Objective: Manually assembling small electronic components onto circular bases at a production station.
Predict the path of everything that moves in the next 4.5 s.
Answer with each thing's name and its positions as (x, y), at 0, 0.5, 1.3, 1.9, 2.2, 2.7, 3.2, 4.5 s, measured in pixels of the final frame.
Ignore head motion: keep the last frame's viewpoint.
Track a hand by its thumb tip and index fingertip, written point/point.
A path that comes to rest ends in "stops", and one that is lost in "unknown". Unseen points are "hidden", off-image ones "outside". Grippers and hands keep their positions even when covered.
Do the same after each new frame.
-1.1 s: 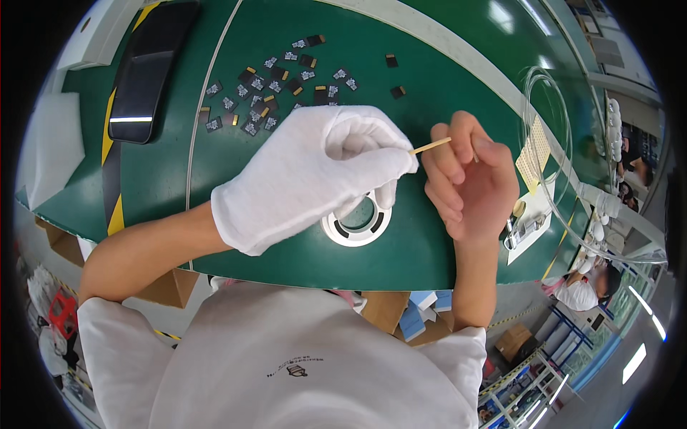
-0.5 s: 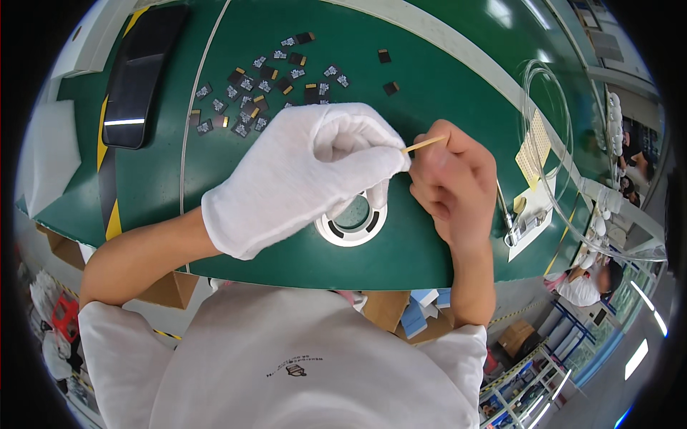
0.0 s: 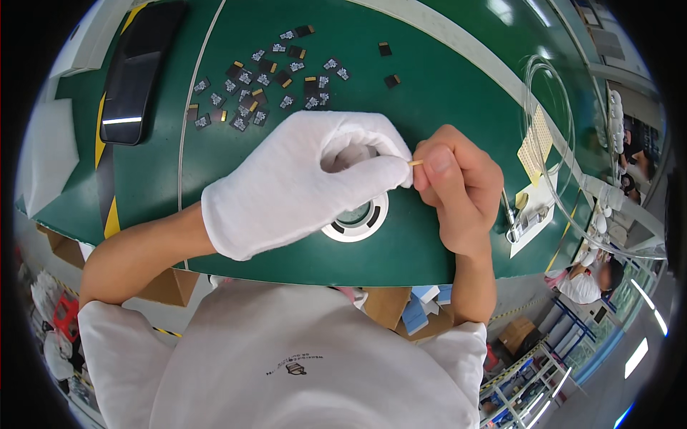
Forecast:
thin wooden stick: (419, 162) (418, 173) (408, 196) (417, 173) (422, 162) (429, 144) (428, 145) (425, 139)
left hand: (391, 173)/(392, 179) (389, 181)/(390, 189) (383, 204)/(372, 213) (406, 179)/(391, 205) (405, 159)/(397, 198) (393, 159)/(404, 165) (389, 160)/(399, 156) (389, 150)/(395, 153)
right hand: (432, 150)/(416, 172) (433, 158)/(411, 186) (406, 189)/(399, 200) (428, 174)/(408, 193) (431, 165)/(409, 183) (428, 154)/(424, 146) (412, 154)/(421, 139) (413, 151)/(417, 135)

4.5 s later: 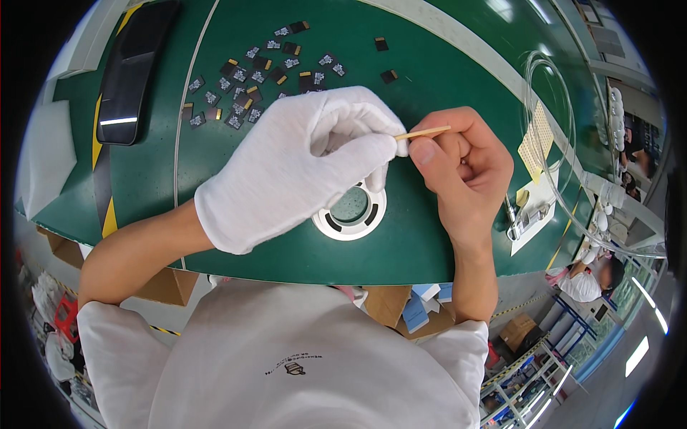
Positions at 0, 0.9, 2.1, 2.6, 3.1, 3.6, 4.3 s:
thin wooden stick: (422, 133) (423, 156) (419, 141) (418, 141) (417, 140) (417, 143) (411, 214)
left hand: (385, 144)/(392, 148) (383, 160)/(383, 172) (376, 152)/(380, 163) unknown
right hand: (410, 146)/(414, 129) (406, 166)/(417, 156) (398, 161)/(403, 141) (397, 160)/(403, 144) (407, 157)/(410, 148) (417, 129)/(421, 120) (420, 102)/(429, 100)

